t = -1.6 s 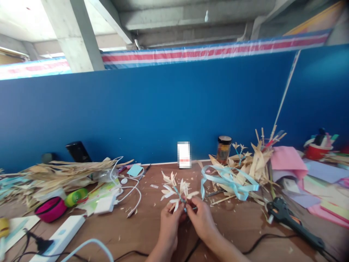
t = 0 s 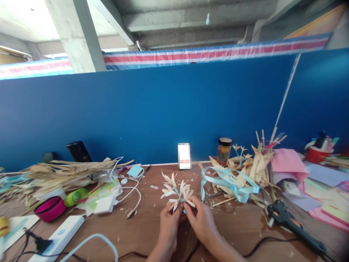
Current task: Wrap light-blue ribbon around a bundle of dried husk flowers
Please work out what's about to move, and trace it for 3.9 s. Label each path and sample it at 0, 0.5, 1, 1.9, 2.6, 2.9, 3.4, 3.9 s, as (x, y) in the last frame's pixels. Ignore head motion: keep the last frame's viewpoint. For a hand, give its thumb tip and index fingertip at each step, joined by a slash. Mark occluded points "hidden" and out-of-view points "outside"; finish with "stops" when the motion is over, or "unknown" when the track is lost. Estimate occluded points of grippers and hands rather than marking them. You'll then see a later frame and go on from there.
dried husk flower bundle with light-blue ribbon: (179, 196) (178, 195) (179, 195) (178, 193) (175, 193) (174, 192) (171, 193) (174, 193)
left hand: (184, 204)/(184, 203) (183, 203)/(181, 202) (184, 204)/(182, 202) (185, 205)/(185, 209) (185, 204)/(185, 213) (184, 204)/(182, 213) (180, 202)/(180, 206) (183, 204)/(183, 211)
right hand: (187, 205)/(184, 207) (185, 202)/(186, 208) (185, 202)/(186, 207) (189, 195)/(184, 191) (181, 194)/(176, 191) (178, 192)/(173, 188) (178, 192)/(176, 193) (182, 201)/(179, 201)

